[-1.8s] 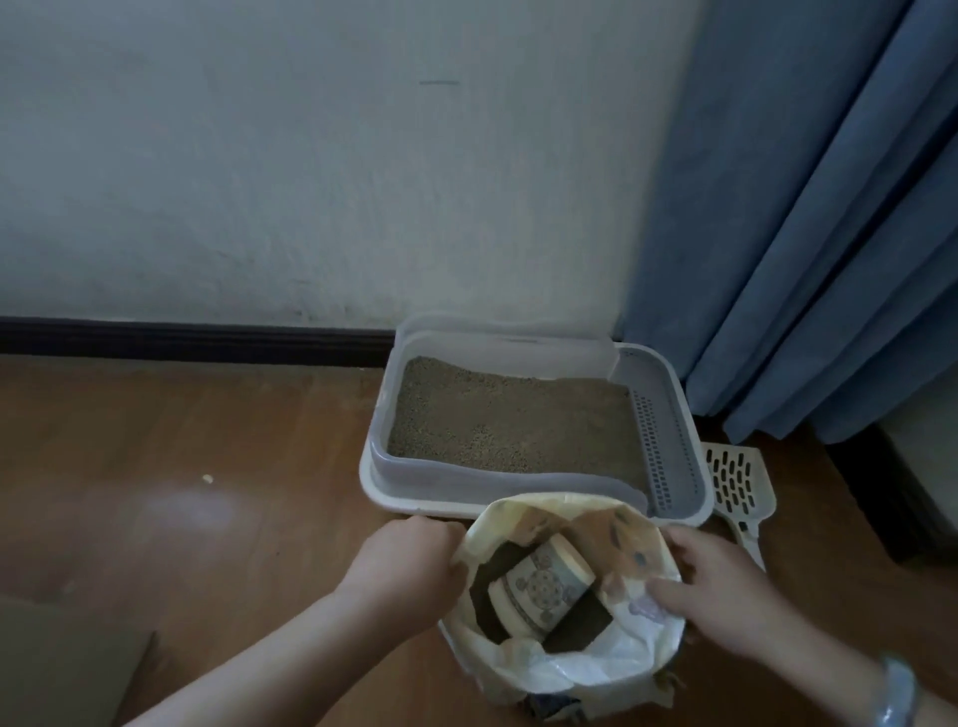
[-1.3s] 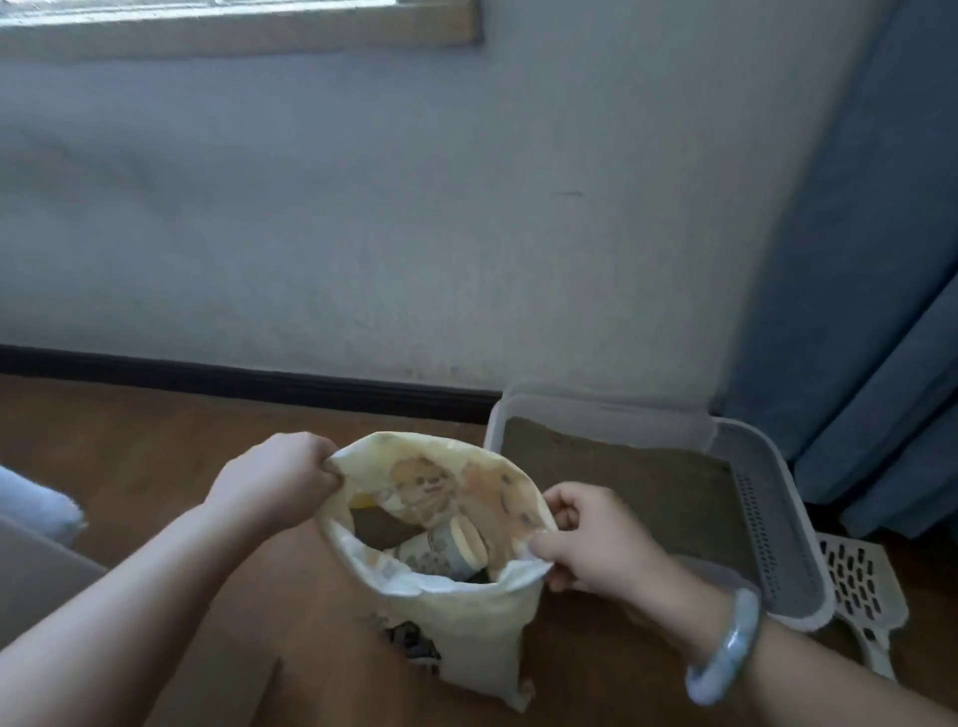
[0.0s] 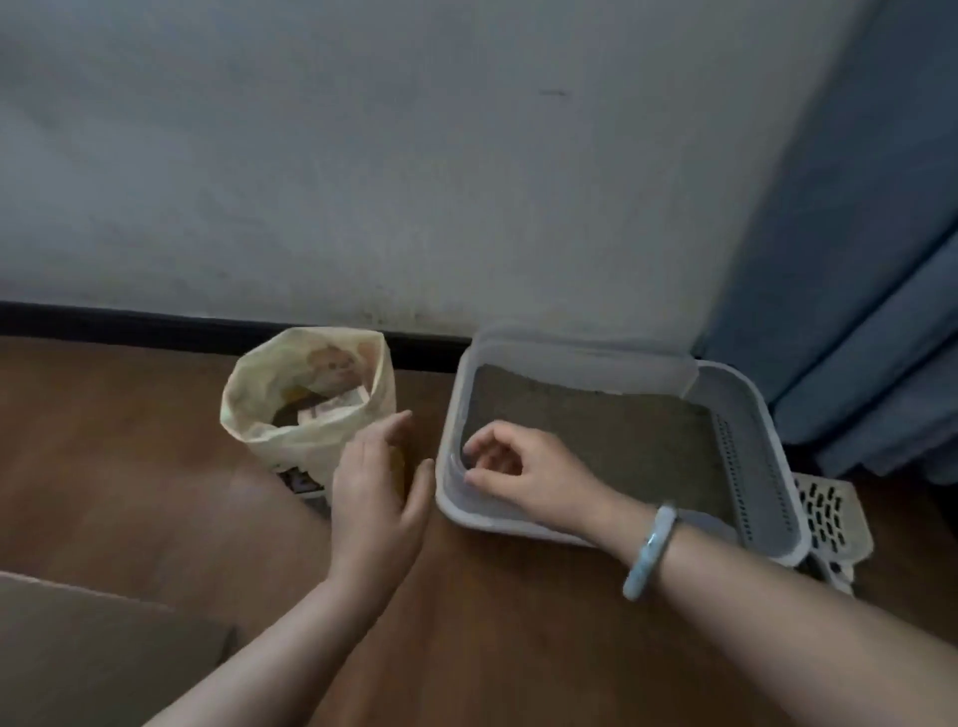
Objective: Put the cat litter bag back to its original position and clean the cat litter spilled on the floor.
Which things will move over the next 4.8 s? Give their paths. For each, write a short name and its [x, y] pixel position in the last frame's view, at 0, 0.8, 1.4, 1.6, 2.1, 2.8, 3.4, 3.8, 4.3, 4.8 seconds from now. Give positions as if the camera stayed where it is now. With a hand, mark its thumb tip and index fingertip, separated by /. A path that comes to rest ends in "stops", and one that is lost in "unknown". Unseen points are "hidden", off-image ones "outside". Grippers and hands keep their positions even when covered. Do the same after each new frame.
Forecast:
loose cat litter granules: hidden [556, 618] [556, 618] [556, 618] hidden hidden [473, 635] [483, 632] stops
left hand: [427, 462]/[410, 415] [525, 647]/[531, 631] [521, 641]/[527, 627] [530, 637]/[543, 621] [506, 568]/[559, 597] [455, 570]/[517, 603] [439, 572]/[496, 604] [448, 570]/[505, 602] [453, 573]/[510, 607] [465, 566]/[525, 599]
right hand: [464, 475]/[464, 456] [607, 643]/[600, 620] [579, 640]/[576, 628] [579, 641]/[576, 632] [591, 597]/[588, 606] [587, 622]/[576, 600] [567, 652]/[546, 628] [571, 640]/[570, 649] [563, 646]/[555, 635] [503, 639]/[487, 628]

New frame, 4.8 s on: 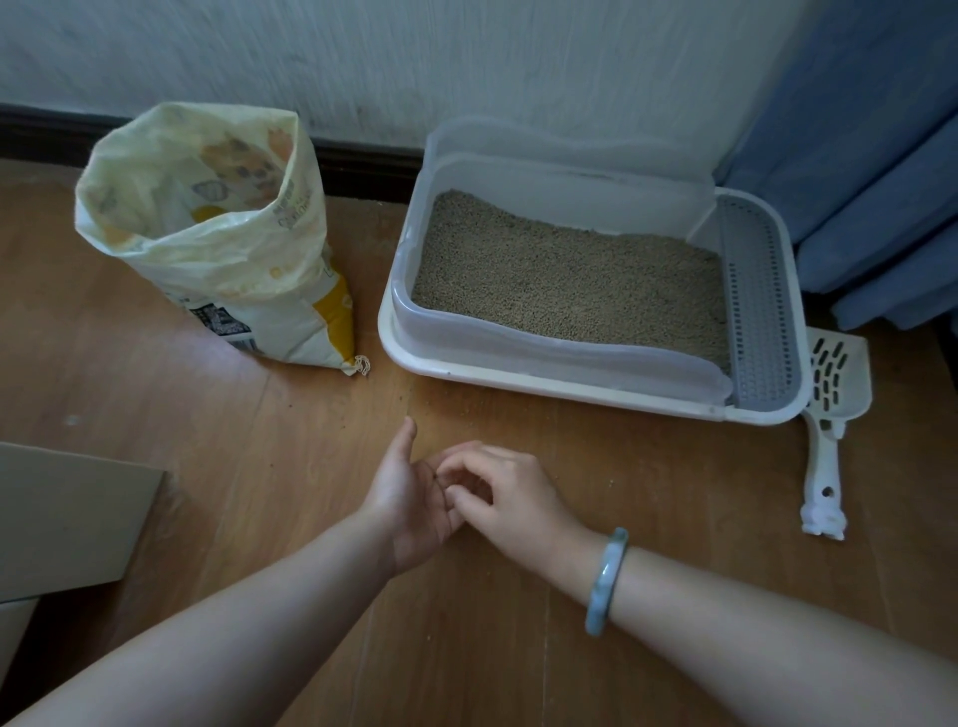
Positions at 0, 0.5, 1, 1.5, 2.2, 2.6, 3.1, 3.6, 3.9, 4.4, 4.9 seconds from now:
loose cat litter granules: [436, 487] [437, 481] [440, 479] [442, 479] [456, 483] [476, 497] [450, 480] [456, 483] [461, 485] [461, 486] [480, 493]
left hand: [418, 417]/[485, 452] [405, 421]/[470, 454] [412, 419]/[475, 454] [417, 417]/[477, 452] [437, 420]/[491, 457] [456, 431]/[516, 470] [425, 420]/[485, 454] [435, 421]/[491, 457] [438, 424]/[495, 459] [440, 423]/[497, 459] [456, 425]/[516, 463]
right hand: [454, 489]/[438, 479] [572, 496]/[569, 468] [561, 491]/[545, 466] [553, 530]/[542, 505] [565, 517]/[551, 514] [505, 497]/[489, 490] [562, 525]/[563, 496] [555, 507]/[566, 513] [560, 518]/[562, 512] [561, 530]/[566, 521] [532, 491]/[528, 497]

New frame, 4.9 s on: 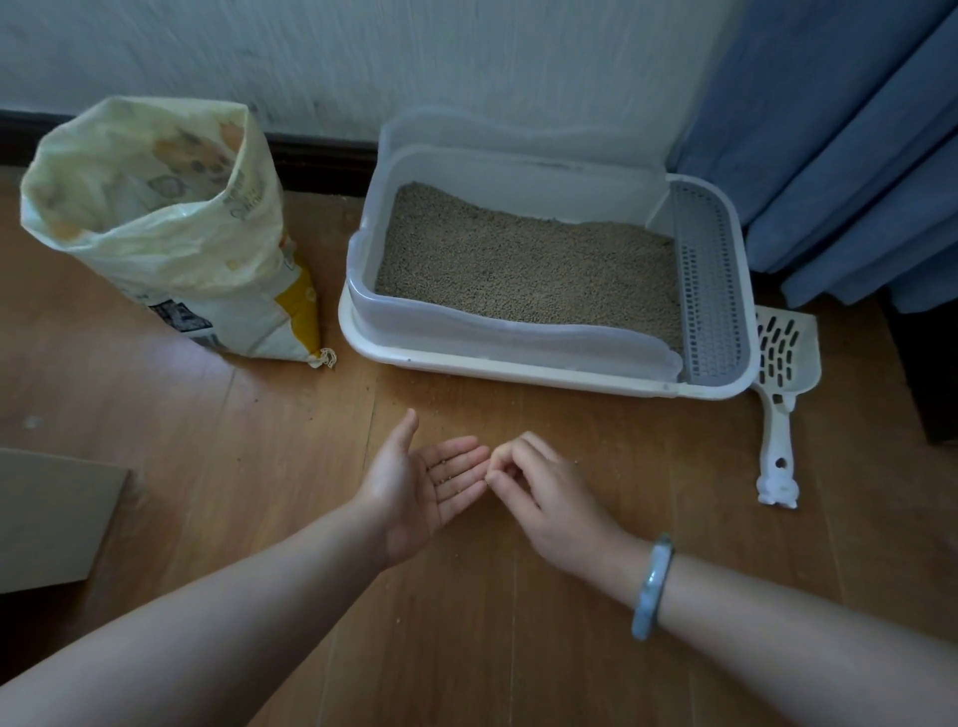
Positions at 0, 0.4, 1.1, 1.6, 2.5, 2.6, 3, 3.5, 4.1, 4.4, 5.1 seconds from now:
loose cat litter granules: [445, 477] [452, 475] [425, 468] [428, 472] [439, 482] [433, 480] [441, 480] [446, 487] [393, 470] [365, 462] [362, 458]
left hand: [419, 411]/[479, 447] [425, 413]/[487, 448] [395, 410]/[455, 440] [401, 415]/[460, 447] [409, 421]/[469, 455] [407, 421]/[466, 454] [414, 420]/[472, 454] [421, 428]/[479, 464] [365, 418]/[427, 445] [334, 412]/[396, 434] [330, 407]/[394, 430]
right hand: [491, 470]/[488, 477] [486, 467]/[494, 470] [506, 501]/[508, 489] [511, 498]/[515, 497] [562, 467]/[559, 458] [555, 488]/[552, 476] [525, 498]/[528, 494] [486, 470]/[491, 471] [459, 418]/[455, 393] [444, 416]/[424, 395] [475, 453]/[445, 423]

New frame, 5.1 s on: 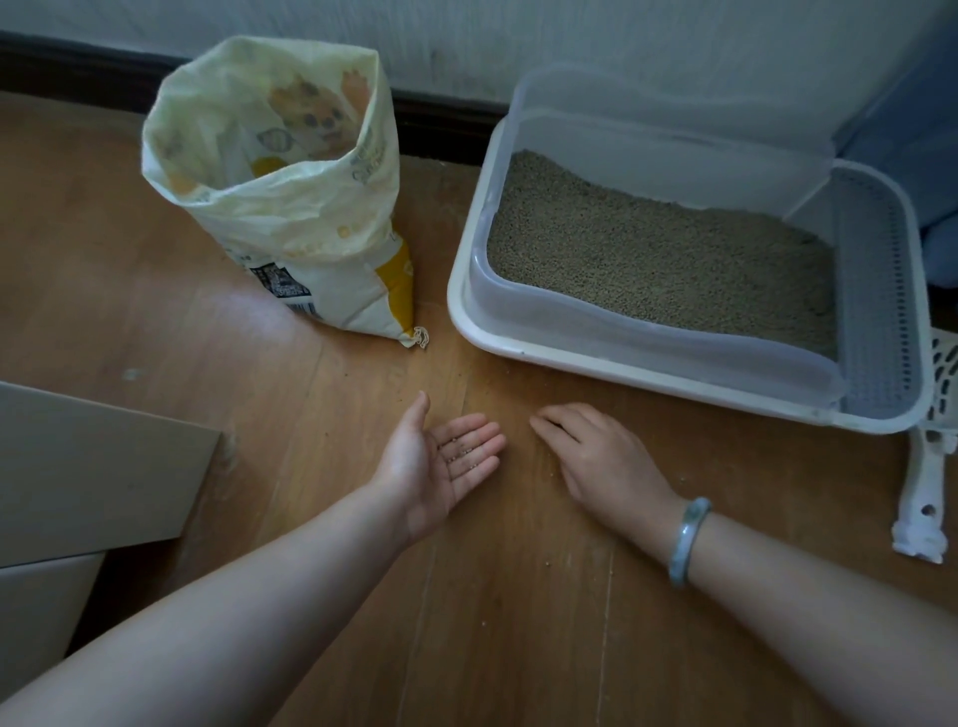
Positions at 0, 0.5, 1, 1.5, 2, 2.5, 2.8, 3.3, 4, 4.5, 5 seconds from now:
loose cat litter granules: [457, 450] [461, 449] [469, 451] [477, 452] [535, 469] [560, 463] [503, 443] [449, 440] [394, 445] [421, 443] [443, 450]
left hand: [428, 392]/[490, 423] [432, 389]/[494, 421] [442, 392]/[502, 423] [447, 392]/[507, 425] [512, 407]/[569, 444] [543, 397]/[598, 439] [480, 381]/[538, 416] [417, 380]/[482, 408] [363, 392]/[425, 409] [392, 387]/[453, 410] [419, 392]/[477, 419]
right hand: [569, 456]/[540, 419] [585, 494]/[558, 455] [579, 491]/[556, 441] [576, 512]/[583, 431] [666, 503]/[743, 457] [582, 515]/[620, 453] [601, 505]/[669, 459] [536, 453]/[533, 392] [525, 475]/[495, 407] [575, 532]/[545, 448] [552, 536]/[530, 449]

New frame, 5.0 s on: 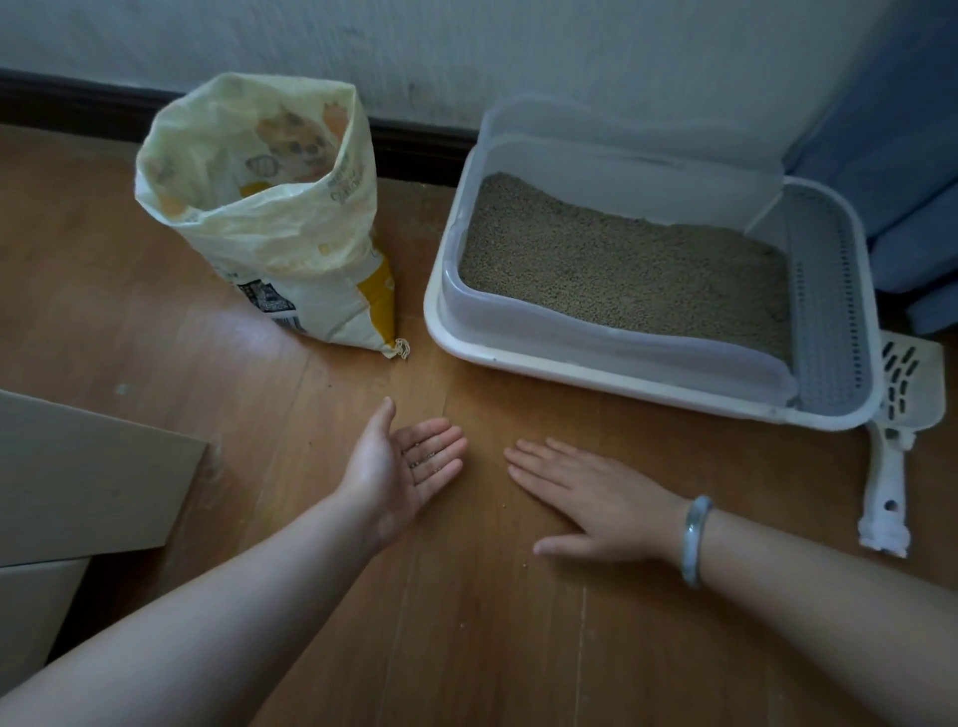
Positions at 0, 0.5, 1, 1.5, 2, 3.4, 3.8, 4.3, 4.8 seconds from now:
loose cat litter granules: [421, 454] [453, 454] [414, 451] [427, 453] [434, 452] hidden [475, 462] [456, 454] [472, 460]
left hand: [397, 399]/[454, 424] [430, 395]/[490, 426] [387, 396]/[447, 420] [403, 393]/[462, 422] [407, 390]/[468, 421] [475, 404]/[542, 444] [447, 401]/[509, 437] [427, 394]/[490, 427] [444, 400]/[502, 435]
right hand: [528, 536]/[507, 453] [505, 514]/[548, 454] [598, 474]/[549, 425] [576, 509]/[540, 465] [545, 497]/[526, 461] [503, 461]/[490, 454] [576, 462]/[566, 444] [555, 501]/[544, 490] [562, 474]/[559, 481]

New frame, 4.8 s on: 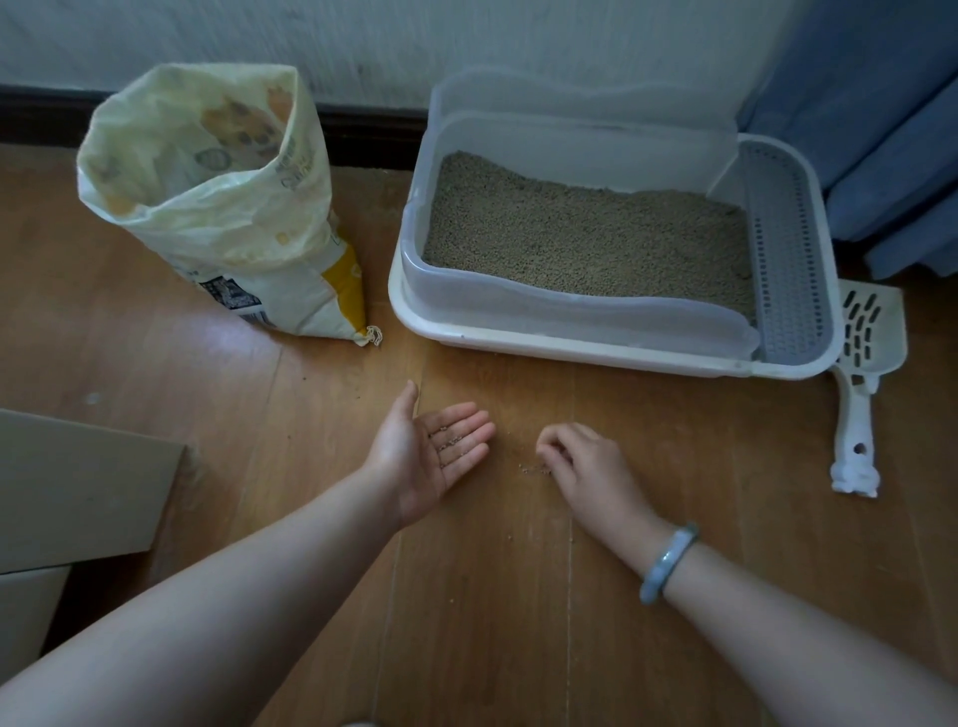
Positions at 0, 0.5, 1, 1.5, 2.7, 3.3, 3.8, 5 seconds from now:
loose cat litter granules: [449, 439] [482, 451] [431, 435] [423, 438] [438, 430] [468, 451] [435, 439] [425, 431]
left hand: [416, 382]/[478, 413] [452, 390]/[515, 424] [399, 379]/[464, 405] [390, 384]/[455, 408] [408, 375]/[470, 403] [439, 391]/[502, 422] [402, 382]/[465, 410] [393, 376]/[456, 401]
right hand: [540, 446]/[537, 454] [507, 448]/[492, 434] [536, 471]/[511, 434] [534, 461]/[541, 461] [526, 461]/[532, 465] [494, 445]/[481, 440] [570, 465]/[568, 457] [522, 465]/[526, 469]

